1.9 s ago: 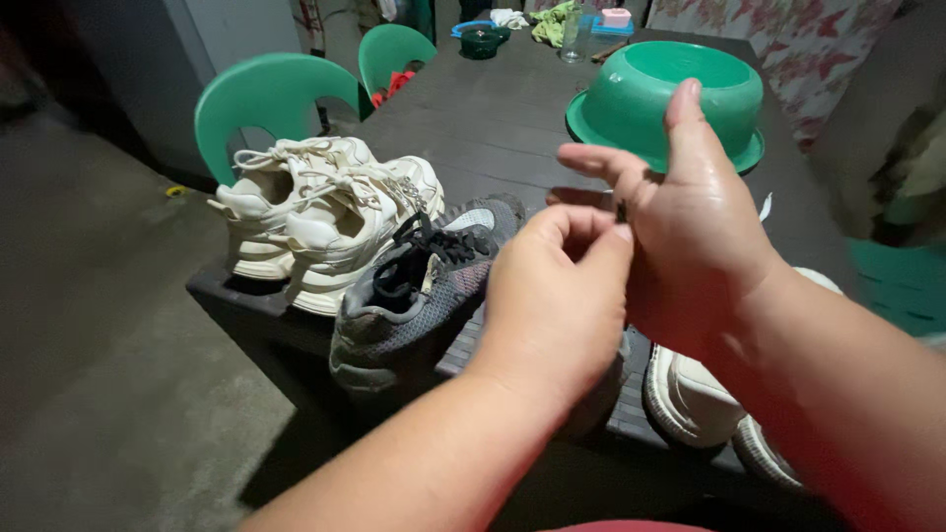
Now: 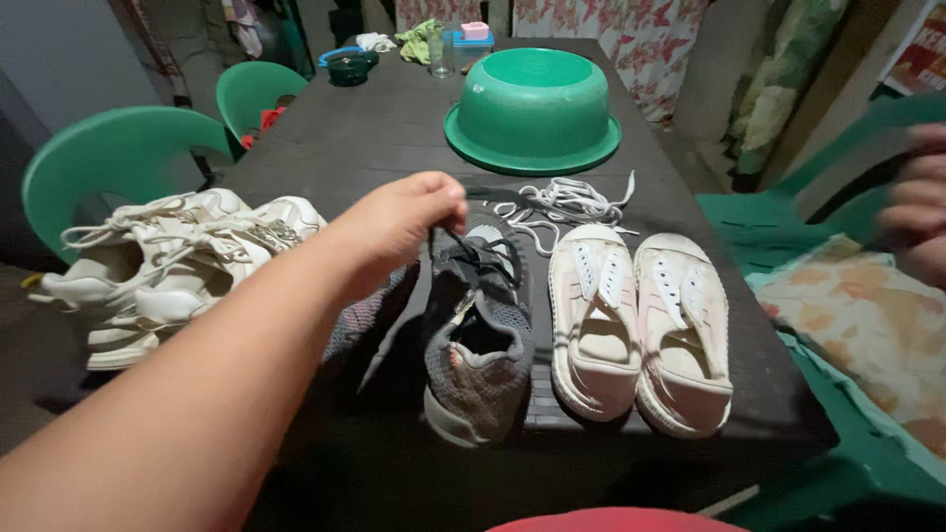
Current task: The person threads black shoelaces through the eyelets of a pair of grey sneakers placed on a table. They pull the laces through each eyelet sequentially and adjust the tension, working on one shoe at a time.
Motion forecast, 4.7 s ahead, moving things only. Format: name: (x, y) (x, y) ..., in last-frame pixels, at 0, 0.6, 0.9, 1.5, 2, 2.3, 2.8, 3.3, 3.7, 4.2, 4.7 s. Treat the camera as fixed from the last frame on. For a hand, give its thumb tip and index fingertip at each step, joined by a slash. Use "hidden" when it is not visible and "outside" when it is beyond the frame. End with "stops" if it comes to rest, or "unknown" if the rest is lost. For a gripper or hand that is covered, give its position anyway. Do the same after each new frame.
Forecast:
black shoelace: (461, 251) (546, 272) (531, 197) (519, 192) (531, 207) (515, 165) (518, 173) (521, 167) (522, 163) (524, 116) (465, 110)
grey mesh sneaker: (477, 337) (477, 337) (477, 337) (477, 337) (477, 337) (485, 329) (481, 332) (479, 319) (472, 321) (484, 315) (478, 313)
left hand: (462, 196)/(465, 215) (491, 189)/(495, 211) (470, 184)/(470, 203) (432, 230)/(427, 237) (439, 239)/(432, 252) (445, 242)/(431, 259) (447, 242)/(431, 260) (440, 228)/(437, 238) (419, 228)/(430, 229) (474, 244)/(439, 240) (464, 241)/(441, 242)
right hand: (852, 167)/(847, 178) (492, 190)/(495, 219) (500, 120)/(503, 142) (495, 119)/(497, 143) (515, 145)/(514, 168) (524, 101)/(517, 122) (533, 91)/(526, 115) (528, 89)/(523, 118) (529, 93)/(523, 119) outside/(534, 28) outside/(426, 31)

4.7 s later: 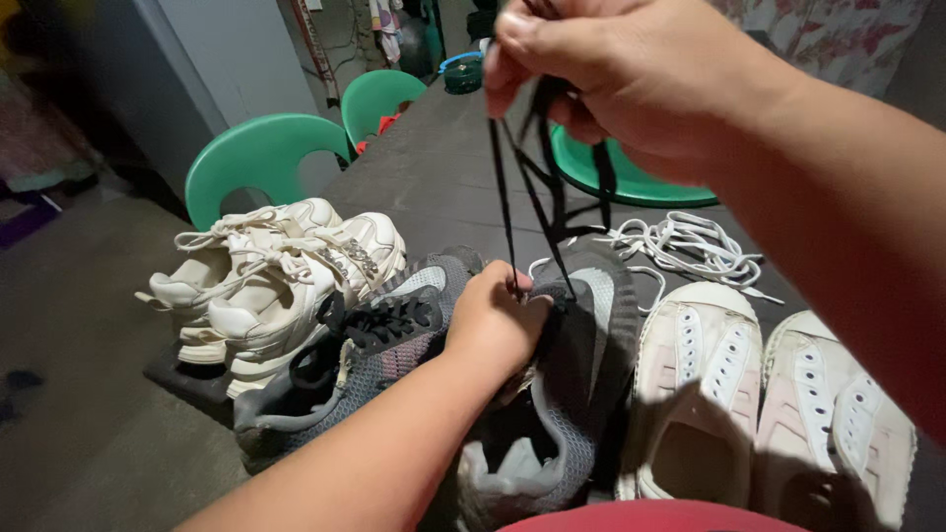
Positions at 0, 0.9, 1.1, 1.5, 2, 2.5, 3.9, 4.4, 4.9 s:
black shoelace: (550, 170) (664, 168) (691, 246) (703, 318) (698, 328) (716, 315) (571, 313) (629, 315) (551, 305)
grey mesh sneaker: (550, 384) (550, 387) (553, 389) (551, 397) (553, 405) stops
left hand: (547, 297)/(521, 292) (554, 324)/(520, 303) (543, 331)/(513, 303) (544, 335)/(510, 305) (588, 303)/(569, 297) (740, 442)/(720, 436) outside (469, 261)/(429, 227) (529, 328)/(502, 312)
right hand: (522, 26)/(511, 75) (735, 72)/(706, 117) (752, 180)/(743, 199) (686, 267)/(674, 291) (673, 280)/(655, 270) (737, 237)/(723, 233) (856, 219)/(851, 226) (679, 275)/(675, 290) (561, 282)/(560, 296)

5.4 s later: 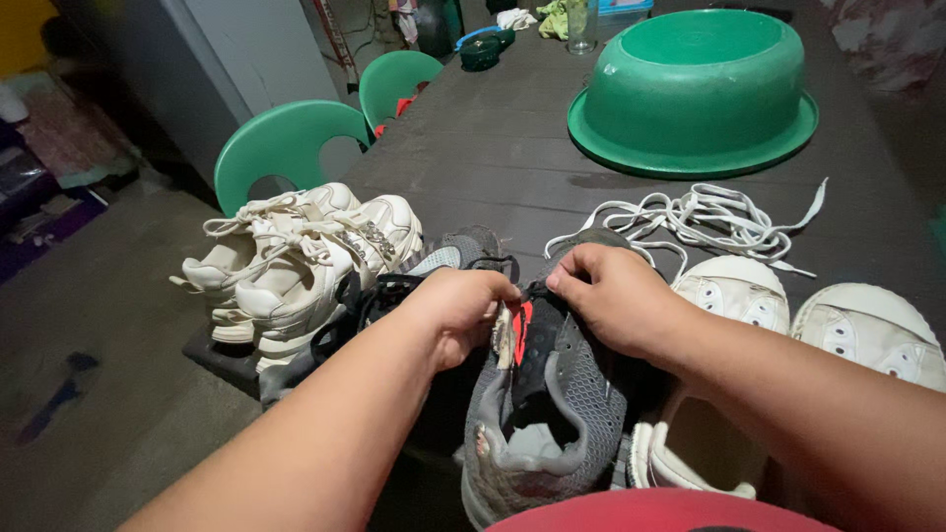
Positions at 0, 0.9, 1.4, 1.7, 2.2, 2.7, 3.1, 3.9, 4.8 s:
black shoelace: (535, 288) (518, 291) (448, 287) (446, 290) (531, 293) (444, 299) (404, 291) (540, 294) (528, 294)
left hand: (513, 290)/(517, 297) (511, 288)/(518, 300) (285, 233)/(300, 238) (371, 251)/(344, 227) (523, 291)/(509, 294) (362, 248)/(361, 230) (521, 293)/(514, 293) (498, 285)/(497, 272) (500, 294)/(497, 297)
right hand: (548, 279)/(558, 287) (527, 304)/(539, 291) (544, 313)/(558, 299) (538, 308)/(556, 302) (554, 305)/(556, 295) (547, 303)/(546, 292) (543, 311)/(552, 292) (559, 315)/(568, 257) (566, 318)/(569, 280)

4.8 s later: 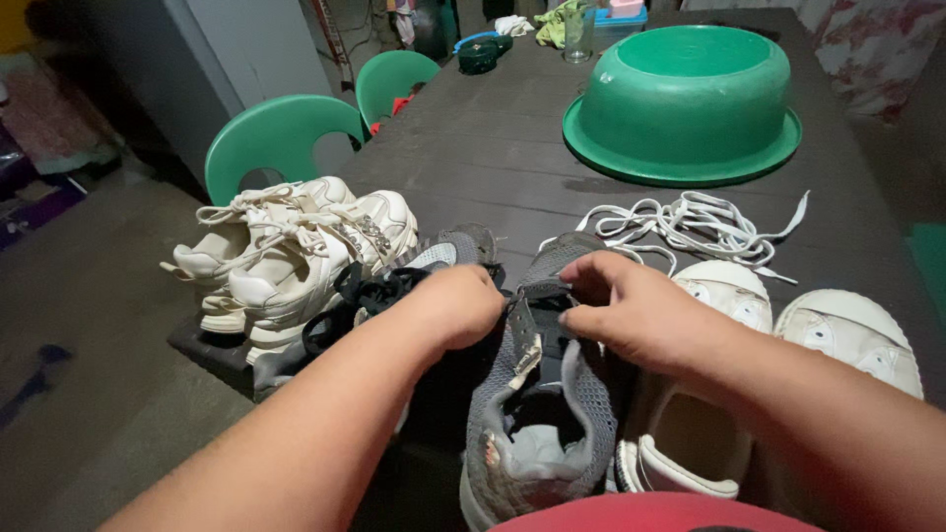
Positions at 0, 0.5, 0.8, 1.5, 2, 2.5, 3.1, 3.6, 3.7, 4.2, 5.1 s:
black shoelace: (525, 293) (530, 294) (508, 287) (514, 238) (491, 289) (488, 253) (480, 249) (505, 325) (511, 312) (571, 304) (582, 295)
grey mesh sneaker: (544, 381) (546, 381) (543, 382) (529, 401) (529, 401) (529, 401) (529, 401) (529, 401) (529, 401) (563, 391) (569, 382)
left hand: (498, 292)/(493, 296) (500, 299)/(492, 294) (499, 251)/(489, 262) (422, 217)/(413, 253) (476, 304)/(474, 335) (324, 250)/(328, 291) (139, 101)/(152, 203) (404, 229)/(426, 210) (463, 258)/(474, 241) (558, 314)/(556, 306) (563, 301)/(554, 300)
right hand: (563, 317)/(566, 280) (559, 324)/(564, 285) (561, 320)/(558, 276) (615, 247)/(592, 253) (525, 276)/(533, 314) (609, 230)/(623, 249) (605, 216)/(612, 246) (532, 261)/(546, 258) (549, 280)/(583, 265) (576, 317)/(585, 302) (597, 319)/(587, 306)

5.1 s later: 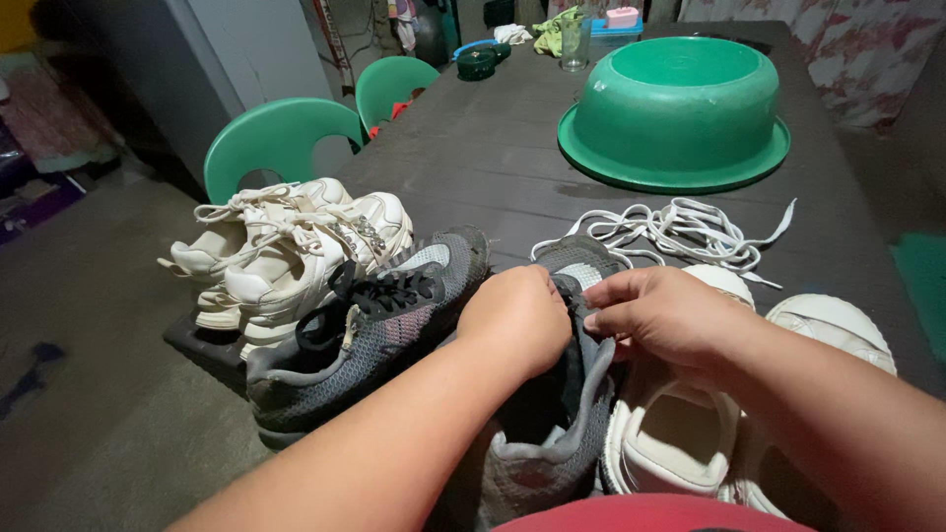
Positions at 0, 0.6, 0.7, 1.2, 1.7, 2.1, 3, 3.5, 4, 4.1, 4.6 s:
black shoelace: (573, 299) (574, 299) (575, 301) (586, 292) (562, 262) (598, 280) (563, 270) (656, 224) (558, 292) (594, 284) (576, 295)
grey mesh sneaker: (559, 384) (552, 385) (549, 384) (545, 381) (545, 381) (545, 381) (545, 381) (542, 376) stops
left hand: (554, 304)/(546, 304) (567, 302)/(551, 307) (568, 305)/(549, 312) (504, 234)/(506, 242) (544, 211)/(556, 192) (528, 212)/(537, 199) (545, 229)/(562, 192) (515, 301)/(495, 273) (529, 320)/(484, 288) (524, 312)/(482, 286) (521, 293)/(501, 304)
right hand: (588, 323)/(579, 310) (587, 300)/(583, 306) (584, 298)/(583, 306) (749, 220)/(738, 225) (580, 306)/(584, 307) (730, 166)/(721, 176) (592, 280)/(607, 295) (752, 167)/(742, 135) (594, 295)/(611, 297) (636, 260)/(640, 270) (599, 288)/(623, 308)

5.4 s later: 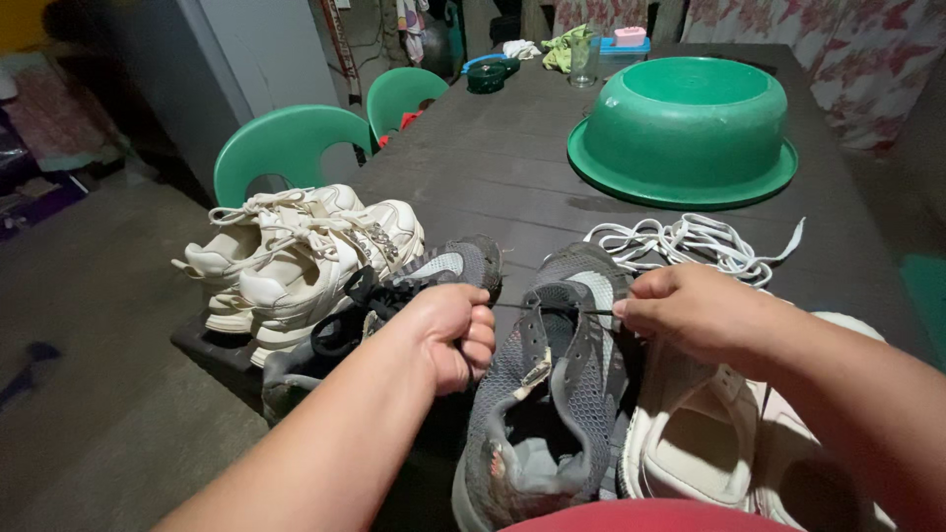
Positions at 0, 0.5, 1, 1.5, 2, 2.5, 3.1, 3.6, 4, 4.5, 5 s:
black shoelace: (569, 307) (596, 301) (681, 203) (722, 207) (761, 240) (740, 277) (738, 312) (706, 421) (670, 392) (539, 320) (530, 314)
grey mesh sneaker: (547, 381) (547, 381) (547, 381) (547, 381) (547, 381) (547, 381) (547, 381) (561, 390) (555, 403) (540, 401) (541, 406)
left hand: (493, 293)/(476, 306) (522, 289)/(497, 281) (565, 247)/(559, 267) (706, 206)/(683, 241) (611, 282)/(582, 291) (766, 298)/(736, 315) (721, 348)/(699, 356) (560, 339)/(511, 315) (552, 344)/(515, 335) (511, 320)/(509, 333) (516, 306)/(517, 327)
right hand: (618, 309)/(636, 336) (632, 270)/(642, 296) (816, 135)/(826, 182) (741, 183)/(745, 225) (864, 192)/(885, 230) (742, 252)/(738, 289) (825, 165)/(829, 212) (709, 256)/(695, 249) (587, 291)/(588, 302) (548, 323)/(561, 332) (541, 319)/(551, 323)

